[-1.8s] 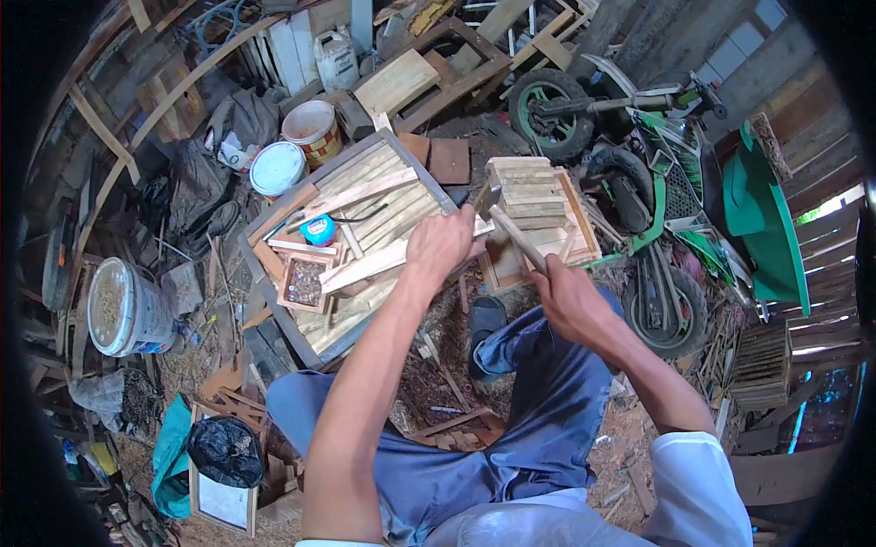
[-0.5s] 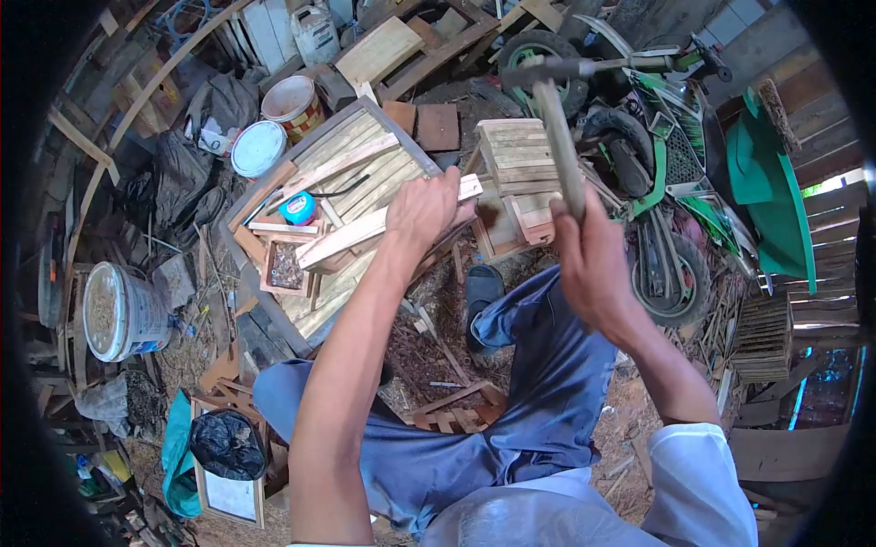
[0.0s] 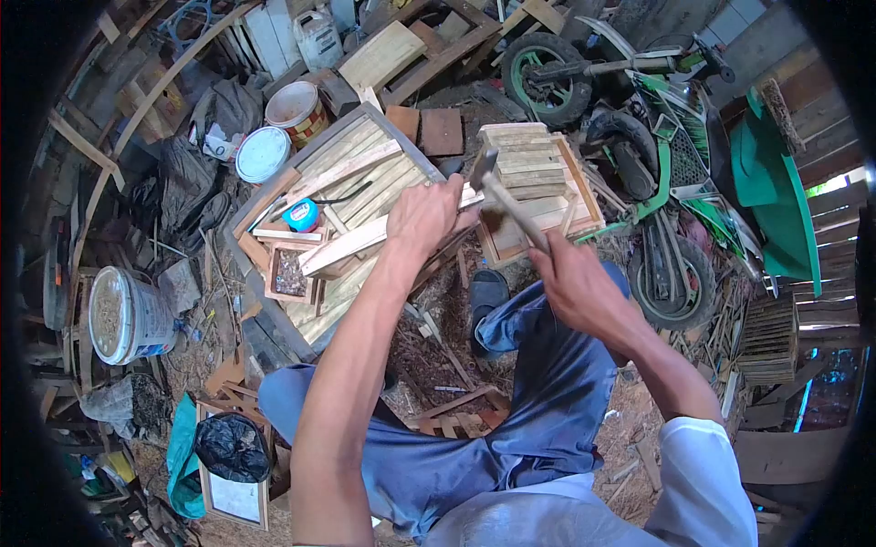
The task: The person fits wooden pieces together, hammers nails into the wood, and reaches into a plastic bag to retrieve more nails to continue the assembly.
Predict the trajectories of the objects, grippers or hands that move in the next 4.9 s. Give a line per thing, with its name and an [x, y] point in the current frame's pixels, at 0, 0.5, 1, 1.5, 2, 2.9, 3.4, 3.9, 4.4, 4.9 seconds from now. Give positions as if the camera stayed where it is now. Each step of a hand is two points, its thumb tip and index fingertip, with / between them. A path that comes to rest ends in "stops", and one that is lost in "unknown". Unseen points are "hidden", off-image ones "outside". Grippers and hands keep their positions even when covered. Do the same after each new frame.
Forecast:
hammer with wooden handle: [515, 213] [552, 164] [519, 215] [550, 159] [513, 216] [544, 166] [510, 220] [509, 207] [559, 161] [531, 161]
U-shaped wooden frame: [381, 231] [382, 232] [381, 232] [382, 232] [381, 233] [383, 230] [380, 231] [381, 229] [382, 229] [381, 206]
left hand: [474, 211]/[445, 196] [476, 212]/[447, 198] [475, 211]/[446, 196] [479, 213]/[447, 198] [479, 210]/[447, 197] [479, 211]/[447, 194] [479, 211]/[443, 198] [479, 212]/[444, 198] [478, 213]/[445, 195] [469, 183]/[454, 161]
right hand: [537, 253]/[551, 250] [552, 222]/[564, 225] [538, 251]/[550, 247] [553, 228]/[563, 228] [539, 254]/[547, 246] [554, 233]/[568, 228] [531, 260]/[545, 253] [537, 258]/[547, 247] [563, 232]/[573, 227] [524, 163]/[522, 173]

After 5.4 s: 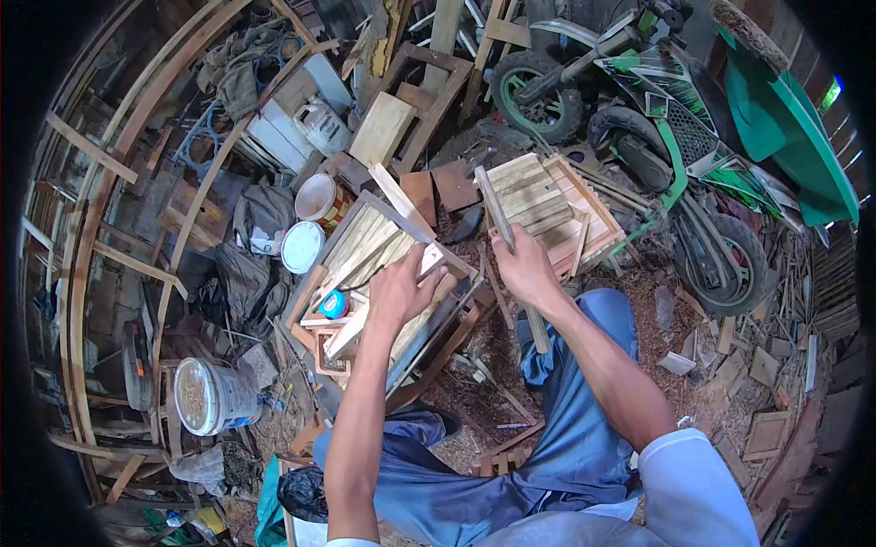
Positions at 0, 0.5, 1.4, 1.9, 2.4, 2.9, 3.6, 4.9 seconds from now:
hammer with wooden handle: [502, 227] [473, 263] [458, 234] [461, 287] [457, 272] [444, 228] [438, 258] [495, 232]
left hand: [444, 270]/[423, 249] [443, 273]/[414, 271] [440, 275]/[417, 267] [440, 276]/[419, 267] [440, 278]/[417, 265] [443, 279]/[420, 271] stops
right hand: [496, 233]/[504, 237] [483, 301]/[485, 290] [475, 310]/[487, 302] [494, 314]/[502, 305] [487, 312]/[502, 304] [465, 300]/[483, 296] [467, 309]/[487, 306] [480, 315]/[495, 305]

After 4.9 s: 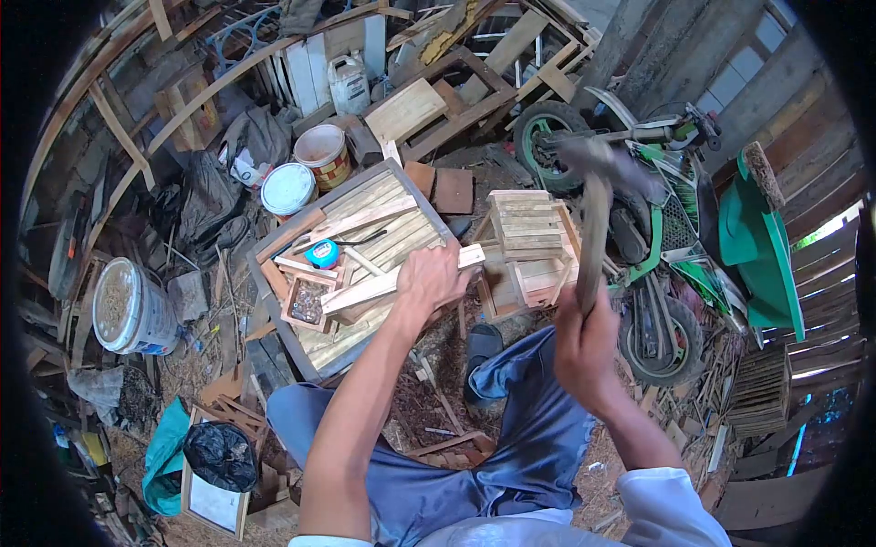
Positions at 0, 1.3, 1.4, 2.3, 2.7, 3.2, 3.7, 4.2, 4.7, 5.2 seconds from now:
hammer with wooden handle: [594, 235] [577, 269] [578, 245] [428, 229] [441, 215] [437, 202] [501, 202] [463, 230] [501, 229] [504, 218]
U-shaped wooden frame: [394, 282] [393, 281] [401, 277] [392, 276] [401, 280] [405, 260] [358, 318] [349, 320] [356, 198] [354, 199]
left hand: [472, 272]/[446, 251] [485, 267]/[456, 245] [494, 262]/[468, 234] [392, 292]/[373, 261] [401, 297]/[378, 264] [402, 271]/[385, 246] [346, 240]/[360, 251] [327, 255]/[354, 243] [254, 256]/[299, 250] [241, 252]/[282, 245]
right hand: [560, 295]/[567, 292] [566, 302]/[577, 294] [552, 298]/[572, 274] [409, 294]/[441, 275] [420, 299]/[430, 260] [431, 268]/[435, 235] [463, 227]/[480, 222] [432, 255]/[452, 251] [476, 209]/[474, 216] [471, 221]/[474, 211]

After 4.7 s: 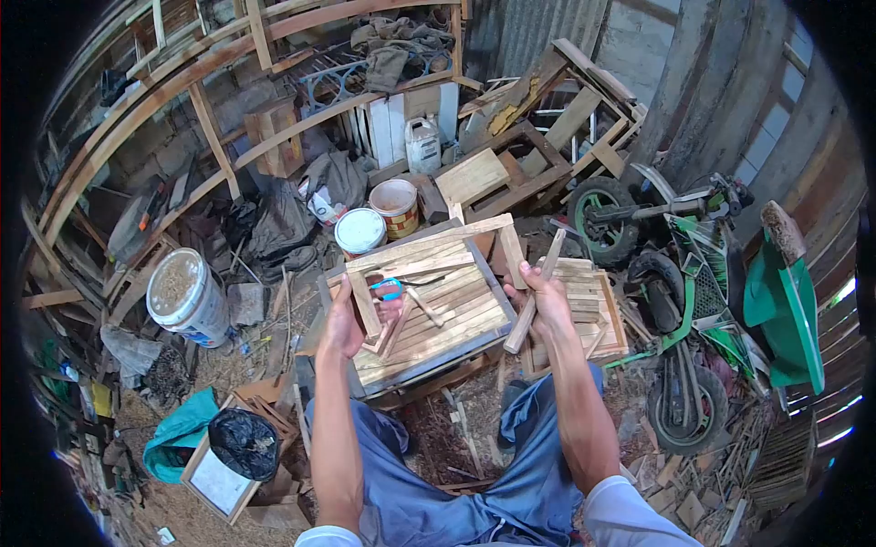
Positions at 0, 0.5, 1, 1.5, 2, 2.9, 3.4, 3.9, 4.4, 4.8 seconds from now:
hammer with wooden handle: [541, 280] [543, 271] [537, 269] [543, 264] [543, 264] [524, 281] [513, 259] [489, 277] [495, 286] [494, 287]
U-shaped wooden frame: [431, 242] [430, 242] [431, 249] [429, 249] [431, 251] [459, 241] [450, 288] [443, 300] [450, 301] [449, 301]
left hand: [342, 271]/[378, 275] [333, 264]/[366, 267] [339, 266]/[364, 273] [343, 264]/[366, 274] [342, 265]/[366, 274] [463, 285]/[462, 266] [412, 292]/[435, 297] [423, 305]/[423, 292] [429, 306]/[425, 289] [430, 306]/[428, 292]
right hand: [523, 263]/[520, 269] [518, 270]/[521, 265] [510, 264]/[521, 264] [512, 262]/[526, 260] [516, 263]/[525, 264] [462, 302]/[490, 298] [485, 297]/[495, 256] [465, 314]/[478, 300] [466, 313]/[485, 310] [465, 316]/[488, 313]

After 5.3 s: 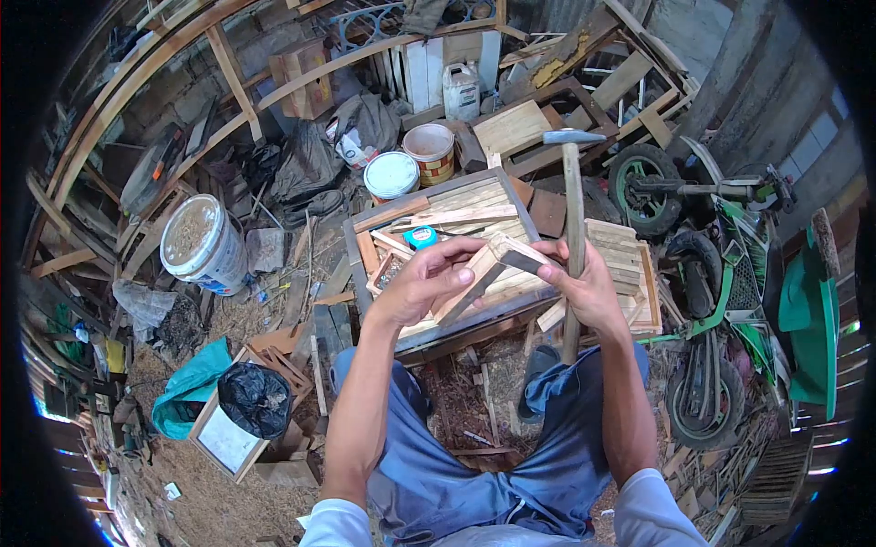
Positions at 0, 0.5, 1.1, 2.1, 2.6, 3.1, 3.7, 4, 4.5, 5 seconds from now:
hammer with wooden handle: [575, 230] [585, 234] [567, 230] [559, 261] [554, 261] [530, 251] [466, 217] [430, 266] [441, 261] [441, 261]
U-shaped wooden frame: [520, 260] [527, 246] [509, 246] [526, 290] [524, 289] [515, 282] [489, 236] [482, 237] stops
left hand: [474, 271]/[488, 245] [475, 263]/[485, 237] [481, 252]/[478, 223] [477, 244]/[476, 218] [480, 242]/[476, 220] [408, 267]/[411, 253] [372, 276]/[369, 264] [372, 287]/[373, 273] [252, 401]/[251, 389] [253, 412]/[251, 409]
right hand: [538, 267]/[559, 255] [545, 259]/[566, 248] [524, 262]/[552, 257] [515, 263]/[543, 262] [512, 263]/[537, 262] [502, 242]/[508, 247] [460, 233]/[476, 235] [435, 278]/[449, 267] [355, 324]/[352, 318] [269, 395]/[260, 399]

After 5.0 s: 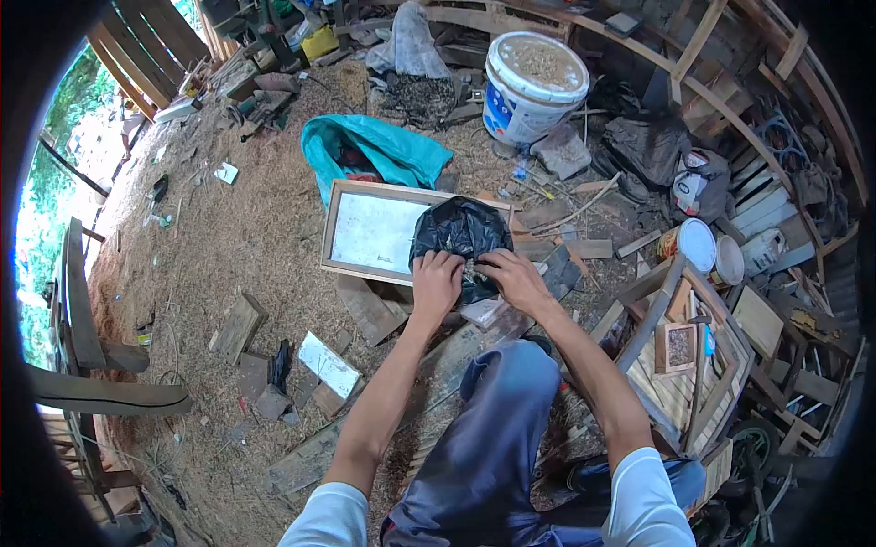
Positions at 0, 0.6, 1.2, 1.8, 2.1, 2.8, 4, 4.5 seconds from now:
hammer with wooden handle: [699, 366] [699, 366] [699, 366] [699, 366] [693, 374] [679, 372] [739, 418] [716, 452]
U-shaped wooden frame: [720, 383] [720, 383] [720, 383] [720, 383] [720, 383] [720, 383] [736, 408] [727, 424]
left hand: [462, 267]/[461, 262] [471, 267]/[468, 263] [470, 268]/[474, 258] [610, 275]/[611, 273] [696, 333]/[693, 334] [739, 363]/[733, 357] [752, 427]/[754, 426] [750, 433]/[756, 427]
right hand: [498, 278]/[483, 268] [496, 271]/[488, 251] [487, 262]/[485, 255] [615, 288]/[612, 281] [724, 373]/[723, 368] [716, 390]/[714, 383] [758, 449]/[762, 443] [736, 469]/[741, 470]

